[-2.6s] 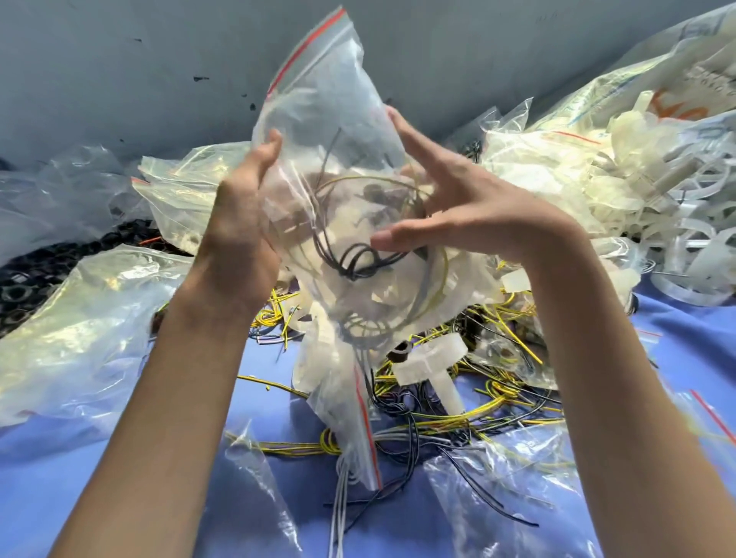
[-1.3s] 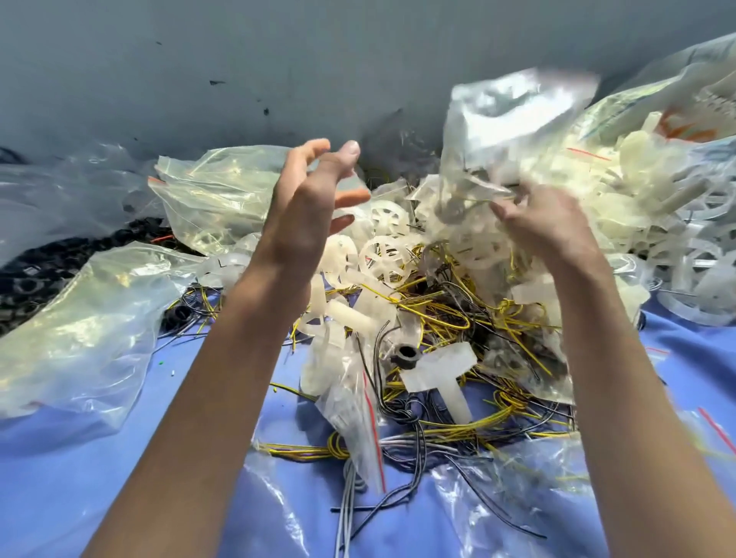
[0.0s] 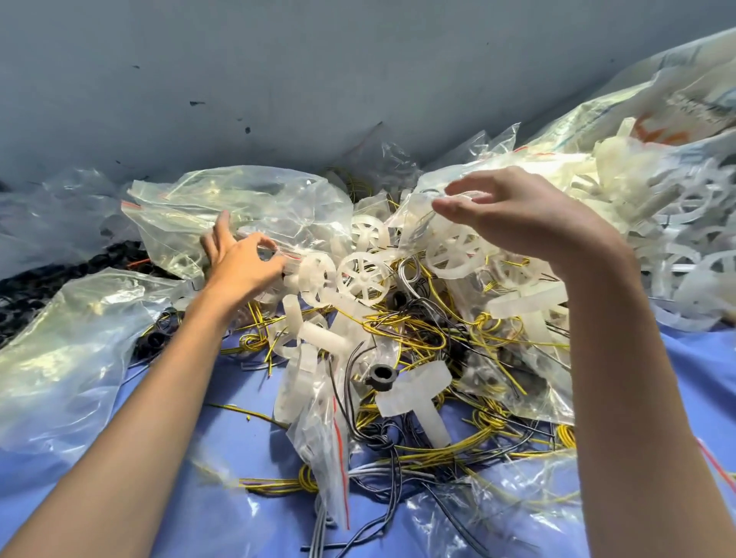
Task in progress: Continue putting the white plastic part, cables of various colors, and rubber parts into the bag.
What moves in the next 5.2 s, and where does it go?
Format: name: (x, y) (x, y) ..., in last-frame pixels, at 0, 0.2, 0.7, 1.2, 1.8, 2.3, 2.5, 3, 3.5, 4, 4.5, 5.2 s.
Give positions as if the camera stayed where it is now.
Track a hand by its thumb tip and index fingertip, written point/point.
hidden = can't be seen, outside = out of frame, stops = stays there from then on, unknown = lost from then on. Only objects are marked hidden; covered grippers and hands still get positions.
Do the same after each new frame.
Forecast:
large clear zip bag with red strip: (270, 213) (276, 212) (285, 212) (288, 218) (345, 239) (345, 226) (335, 183) (332, 184) (321, 202) (254, 178) (315, 242) (306, 219)
white plastic spoked wheel with stem: (328, 339) (328, 339) (328, 339) (328, 339) (328, 339) (328, 339) (328, 339) (328, 339) (328, 339) (328, 339) (318, 340) (367, 288)
left hand: (278, 259)/(275, 249) (287, 253)/(285, 248) (291, 248)/(284, 223) (278, 198)/(279, 195) (322, 208)/(317, 198) (317, 188)/(283, 132) (317, 175)/(270, 129) (326, 222)/(348, 175) (247, 202)/(272, 141) (142, 171)/(146, 92) (251, 232)/(304, 184) (246, 234)/(276, 172)
right hand: (430, 195)/(437, 189) (432, 190)/(439, 183) (418, 198)/(419, 199) (415, 198)/(417, 198) (381, 221)/(371, 186) (369, 201)/(369, 214) (377, 171)/(378, 183) (368, 199)/(368, 192) (391, 212)/(388, 214) (315, 326)/(313, 303) (329, 350)/(282, 318) (347, 253)/(343, 248)

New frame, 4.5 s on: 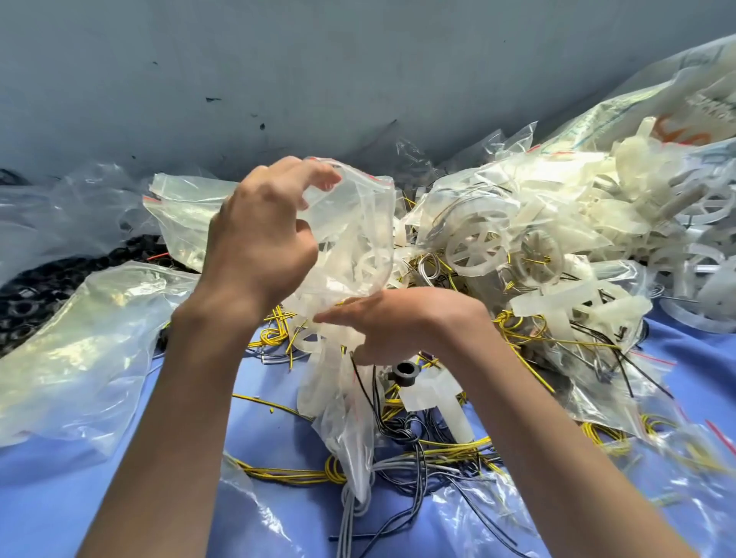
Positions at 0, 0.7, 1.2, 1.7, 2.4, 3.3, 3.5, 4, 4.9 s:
large clear zip bag with red strip: (345, 236) (334, 213) (346, 221) (370, 244) (343, 247) (347, 239) (350, 233) (342, 267) (353, 259)
white plastic spoked wheel with stem: (342, 334) (398, 282) (464, 253) (443, 198) (344, 275) (342, 274) (340, 270) (337, 290) (336, 288)
white plastic spoked wheel with stem: (319, 377) (319, 377) (319, 377) (319, 377) (319, 377) (321, 384) (318, 366) (404, 223) (364, 253)
left hand: (282, 225)/(335, 178) (275, 227)/(306, 166) (294, 236)/(326, 170) (331, 240)/(366, 181) (313, 215)/(333, 152) (304, 217)/(327, 155) (305, 218)/(330, 157) (323, 234)/(363, 182) (374, 209)/(397, 119)
right hand: (354, 344)/(306, 311) (379, 247)/(373, 242) (429, 213)/(412, 217) (443, 137)/(429, 115) (348, 222)/(335, 208) (318, 389)/(308, 363) (331, 380)/(311, 350) (429, 219)/(429, 205) (353, 243)/(371, 263)

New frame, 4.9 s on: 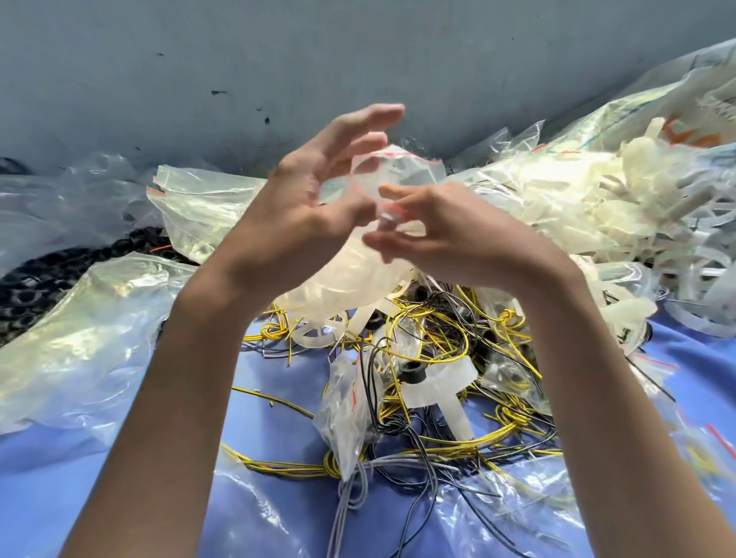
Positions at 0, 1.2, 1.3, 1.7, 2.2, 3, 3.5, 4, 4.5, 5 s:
large clear zip bag with red strip: (357, 253) (291, 366) (294, 367) (291, 367) (291, 372) (306, 373) (302, 371) (316, 362) (320, 362) (326, 364)
white plastic spoked wheel with stem: (339, 282) (268, 419) (272, 420) (257, 426) (257, 430) (271, 436) (264, 440) hidden hidden hidden
white plastic spoked wheel with stem: (368, 247) (308, 330) (311, 332) (297, 356) (294, 361) (300, 379) (295, 377) (310, 367) (311, 368) (320, 364)
knotted yellow cable bundle: (435, 331) (435, 331) (435, 331) (435, 331) (415, 299) (416, 229) (390, 223) (367, 182) (364, 171) (367, 161)
knotted black cable bundle: hidden hidden hidden (455, 324) (462, 310) (434, 196) (477, 226) (447, 321) stops
left hand: (379, 203)/(404, 111) (359, 204)/(382, 209) (365, 217)/(359, 255) (342, 245)/(302, 277) (345, 244)/(309, 281) (401, 245)/(406, 235) (383, 231)/(383, 234) (366, 181)/(372, 175) (368, 165)/(368, 170) (372, 166)/(390, 134)
right hand: (357, 238)/(375, 258) (349, 262)/(332, 275) (356, 271)/(342, 270) (406, 318)/(385, 278) (430, 276)/(421, 275) (419, 193)/(416, 185) (458, 207)/(467, 200) (395, 183)/(352, 210) (400, 174)/(412, 224) (385, 183)/(369, 141)

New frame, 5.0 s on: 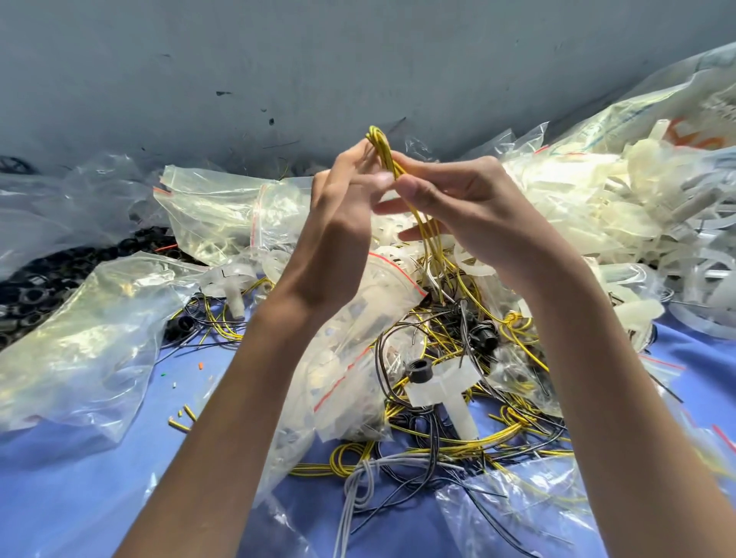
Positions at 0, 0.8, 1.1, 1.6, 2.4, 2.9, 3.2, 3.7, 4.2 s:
large clear zip bag with red strip: (333, 362) (330, 355) (331, 356) (312, 372) (347, 384) (337, 378) (337, 379) (335, 379) (327, 367)
white plastic spoked wheel with stem: (328, 362) (318, 367) (314, 367) (295, 383) (318, 418) (309, 406) (309, 408) (309, 411) (298, 407)
knotted yellow cable bundle: (389, 161) (369, 182) (368, 178) (475, 71) (335, 377) (333, 394) (330, 411) hidden (299, 460)
left hand: (381, 167)/(398, 135) (352, 150)/(363, 145) (350, 146)/(374, 158) (379, 246)/(360, 280) (481, 228)/(458, 266) (430, 214)/(419, 250) unknown
right hand: (393, 184)/(377, 141) (374, 200)/(367, 149) (395, 171)/(392, 138) (517, 69)/(517, 48) (383, 338)/(390, 318) unknown

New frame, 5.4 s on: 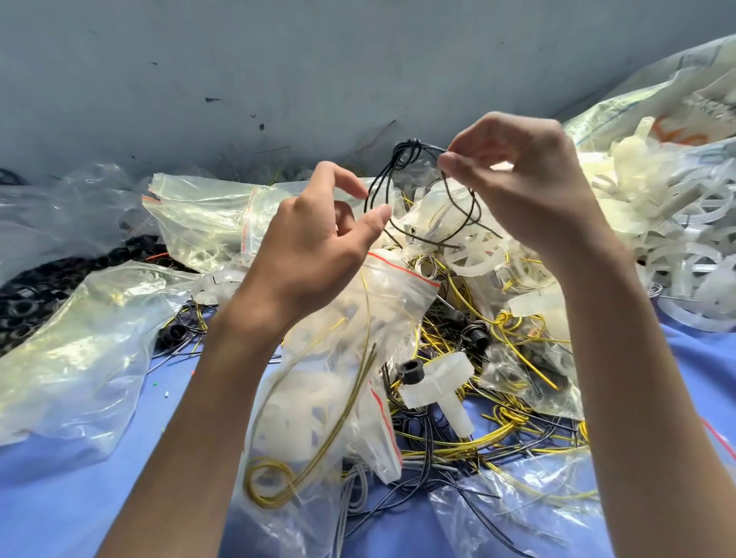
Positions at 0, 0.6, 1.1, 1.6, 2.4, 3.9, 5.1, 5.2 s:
large clear zip bag with red strip: (328, 380) (322, 381) (326, 382) (325, 383) (315, 376) (333, 379) (317, 381) (303, 374)
white plastic spoked wheel with stem: (297, 414) (294, 415) (299, 415) (299, 415) (298, 411) (302, 415) (288, 427) (280, 421)
knotted yellow cable bundle: (287, 466) (287, 467) (287, 470) (287, 470) (284, 465) (290, 479) (276, 485) (268, 485)
knotted black cable bundle: (412, 173) (392, 194) (377, 185) (366, 203) (379, 204) (324, 327) (277, 446) (270, 443)
left hand: (389, 201)/(370, 192) (395, 197)/(399, 219) (397, 183)/(405, 193) (400, 184)/(405, 178) (367, 178)/(379, 189) (417, 200)/(403, 260) (388, 206)/(324, 242) (363, 210)/(309, 244)
right hand: (437, 159)/(442, 158) (409, 182)/(407, 179) (390, 191)/(352, 202) (384, 220)/(366, 193) (404, 199)/(402, 194) (366, 274)/(372, 281) (363, 274)/(350, 272) (400, 215)/(391, 214)

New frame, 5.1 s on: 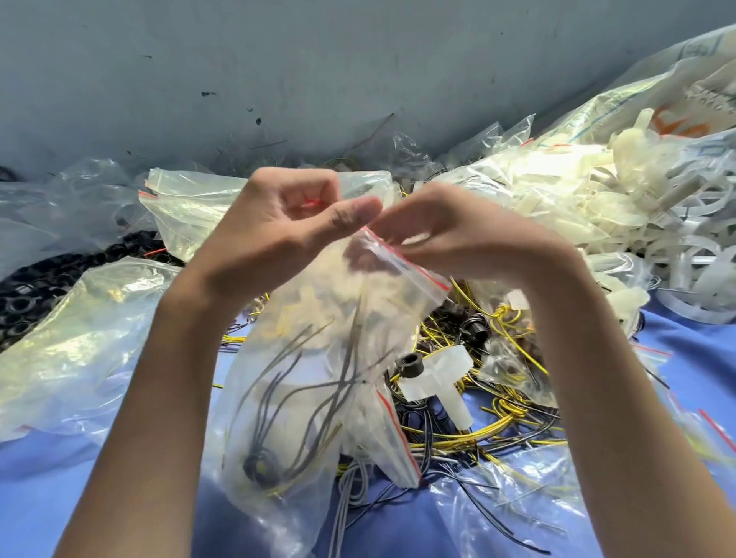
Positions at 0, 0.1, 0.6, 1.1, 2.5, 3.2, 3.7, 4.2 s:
large clear zip bag with red strip: (316, 374) (302, 368) (254, 339) (279, 338) (310, 347) (318, 360) (309, 354) (308, 346)
white plastic spoked wheel with stem: (287, 420) (280, 414) (254, 385) (273, 368) (293, 365) (303, 366) (292, 366) (291, 363)
knotted yellow cable bundle: (276, 477) (268, 477) (239, 449) (239, 440) (270, 428) (284, 422) (273, 427) (270, 426)
knotted black cable bundle: (276, 437) (272, 435) (272, 397) (270, 385) (281, 393) (290, 395) (281, 395) (279, 394)
knotted grey cable bundle: (427, 271) (427, 271) (427, 271) (427, 271) (382, 193) (430, 183) (367, 177) (352, 178)
left hand: (387, 198)/(322, 235) (362, 203)/(307, 237) (232, 188)/(213, 201) (311, 208)/(289, 223) (382, 207)/(393, 222) (399, 254)/(392, 272) (393, 212)/(395, 224) (368, 186)/(380, 182)
right hand: (362, 268)/(348, 266) (398, 208)/(389, 207) (434, 277)/(426, 266) (416, 312)/(423, 309) (401, 179)/(372, 194) (480, 129)/(462, 141) (415, 132)/(402, 166) (377, 195)/(347, 179)

